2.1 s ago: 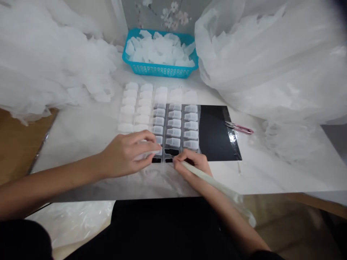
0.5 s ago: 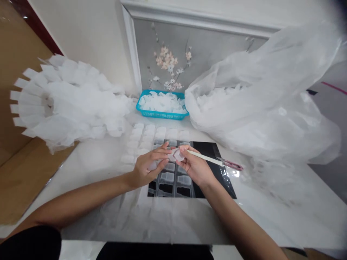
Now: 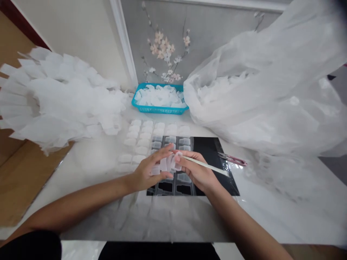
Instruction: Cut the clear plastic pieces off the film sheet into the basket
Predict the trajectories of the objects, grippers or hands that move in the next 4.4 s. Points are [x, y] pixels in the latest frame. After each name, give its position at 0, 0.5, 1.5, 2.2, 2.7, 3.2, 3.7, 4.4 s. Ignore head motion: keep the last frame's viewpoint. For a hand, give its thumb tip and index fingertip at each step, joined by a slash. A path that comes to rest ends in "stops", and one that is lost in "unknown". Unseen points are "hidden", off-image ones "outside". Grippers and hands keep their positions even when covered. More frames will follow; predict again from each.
pale green craft knife: [203, 165] [203, 162] [202, 165] [200, 168] [208, 163] [202, 167] [201, 164] [204, 174]
first bunch of clear plastic pieces: [169, 163] [173, 166] [170, 165] [171, 165] [179, 156] [169, 163] [168, 166] [168, 166]
left hand: [170, 176]/[171, 152] [172, 184]/[175, 156] [172, 178]/[174, 148] [174, 180]/[177, 150] [166, 160]/[164, 143] [158, 167]/[164, 159] [158, 167]/[167, 140] [160, 168]/[167, 147]
right hand: [176, 157]/[172, 153] [177, 158]/[172, 151] [173, 162]/[174, 162] [170, 165]/[171, 161] [177, 156]/[179, 154] [172, 163]/[175, 161] [172, 167]/[173, 164] [170, 170]/[172, 163]

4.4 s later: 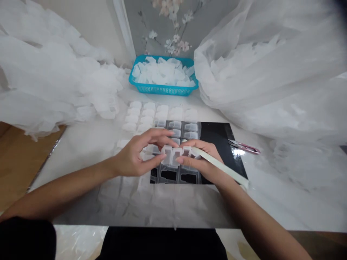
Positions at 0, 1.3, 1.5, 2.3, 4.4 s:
pale green craft knife: [219, 165] [168, 60] [190, 95] [162, 198] [133, 177]
clear film sheet with rows of plastic pieces: [159, 142] [159, 142] [159, 142] [160, 150] [154, 149]
first bunch of clear plastic pieces: [175, 155] [153, 63] hidden hidden hidden
left hand: [165, 157]/[174, 132] [151, 66]/[147, 54] [140, 103]/[140, 99] [130, 171]/[138, 167] [69, 150]/[77, 142]
right hand: [177, 159]/[179, 151] [154, 38]/[162, 39] [175, 80]/[160, 91] [139, 181]/[141, 187] [119, 177]/[122, 180]

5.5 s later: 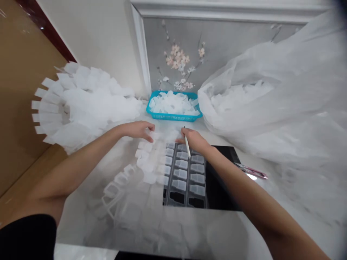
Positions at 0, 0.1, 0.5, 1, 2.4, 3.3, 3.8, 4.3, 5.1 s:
pale green craft knife: [187, 144] [188, 142] [187, 161] hidden [160, 137] [173, 195] [172, 193] [169, 195] [180, 196]
clear film sheet with rows of plastic pieces: [166, 165] [168, 165] [167, 158] [166, 164] [172, 160] [171, 163] stops
left hand: [154, 141]/[151, 134] [158, 130]/[156, 123] [140, 140]/[140, 137] [120, 163]/[118, 167] [148, 133]/[146, 121] [143, 181]/[147, 176] [143, 181]/[148, 178] [141, 181]/[150, 177] [143, 193]/[149, 184]
right hand: [178, 139]/[183, 136] [179, 136]/[182, 133] [175, 151]/[179, 149] unknown

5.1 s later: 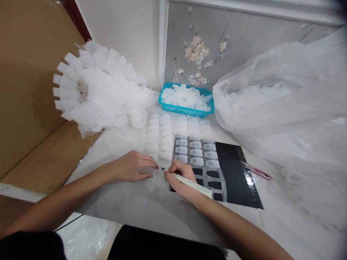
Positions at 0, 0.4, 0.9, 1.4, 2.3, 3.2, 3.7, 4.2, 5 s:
pale green craft knife: [190, 183] [178, 189] [182, 187] [176, 189] [231, 171] [261, 176] [261, 180] [260, 179] [258, 184]
second bunch of clear plastic pieces: hidden hidden [157, 165] [155, 165] [198, 149] [219, 157] [217, 158] [219, 161] [192, 94]
left hand: [153, 177]/[158, 170] [152, 174]/[157, 162] [151, 169]/[157, 154] [152, 170]/[160, 160] [137, 152]/[144, 150] [210, 167]/[217, 130] [208, 170]/[229, 132] [211, 175]/[229, 135] [195, 105]/[191, 90]
right hand: [165, 172]/[173, 177] [158, 171]/[165, 172] [160, 170]/[169, 170] [156, 171]/[165, 172] [205, 144]/[210, 151] [225, 151]/[228, 159] [221, 155]/[228, 161] [223, 157]/[229, 161] [229, 155]/[225, 159]

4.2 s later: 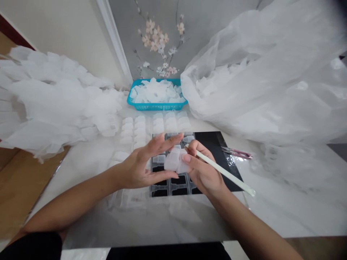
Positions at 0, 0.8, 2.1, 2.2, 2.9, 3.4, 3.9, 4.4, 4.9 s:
pale green craft knife: [222, 170] [227, 173] [232, 179] [232, 179] [230, 180] [230, 180] [232, 182] [223, 182] [217, 181]
second bunch of clear plastic pieces: [177, 161] [155, 89] hidden hidden hidden hidden hidden hidden hidden
left hand: [174, 177]/[162, 135] [161, 100]/[154, 85] [187, 141]/[189, 140] [171, 124]/[172, 122] [155, 120]/[159, 115] [163, 90]/[165, 82] [198, 146]/[197, 143] [193, 159]/[198, 158] [178, 136]/[177, 138]
right hand: [183, 155]/[194, 156] [196, 148]/[196, 152] [206, 164]/[211, 170] [205, 164]/[212, 170] [207, 167]/[211, 170] [207, 166]/[211, 171] [207, 165]/[209, 170] [205, 167]/[210, 171] [203, 167]/[210, 173]

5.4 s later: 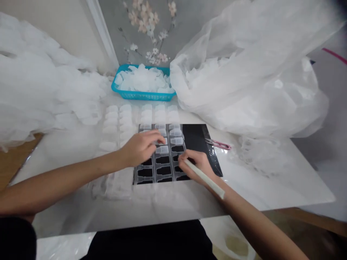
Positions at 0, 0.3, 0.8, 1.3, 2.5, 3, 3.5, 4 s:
pale green craft knife: [203, 176] [192, 169] [185, 168] [172, 173] [186, 153] [182, 161] [185, 160] [182, 159]
third bunch of clear plastic pieces: [159, 141] [151, 136] [134, 127] hidden [154, 146] [149, 156] [148, 160] [151, 160]
left hand: [154, 144]/[164, 144] [164, 154]/[167, 151] [138, 121]/[142, 122] [144, 155]/[148, 150] [148, 155]/[145, 153] [152, 171]/[144, 162] [146, 170]/[141, 165] [142, 160]/[141, 154]
right hand: [182, 159]/[186, 164] [172, 159]/[175, 164] [171, 159]/[176, 161] [155, 164]/[159, 168] [155, 141]/[153, 148] [148, 151]/[150, 154] [151, 155]/[158, 156] [148, 159]/[153, 159]

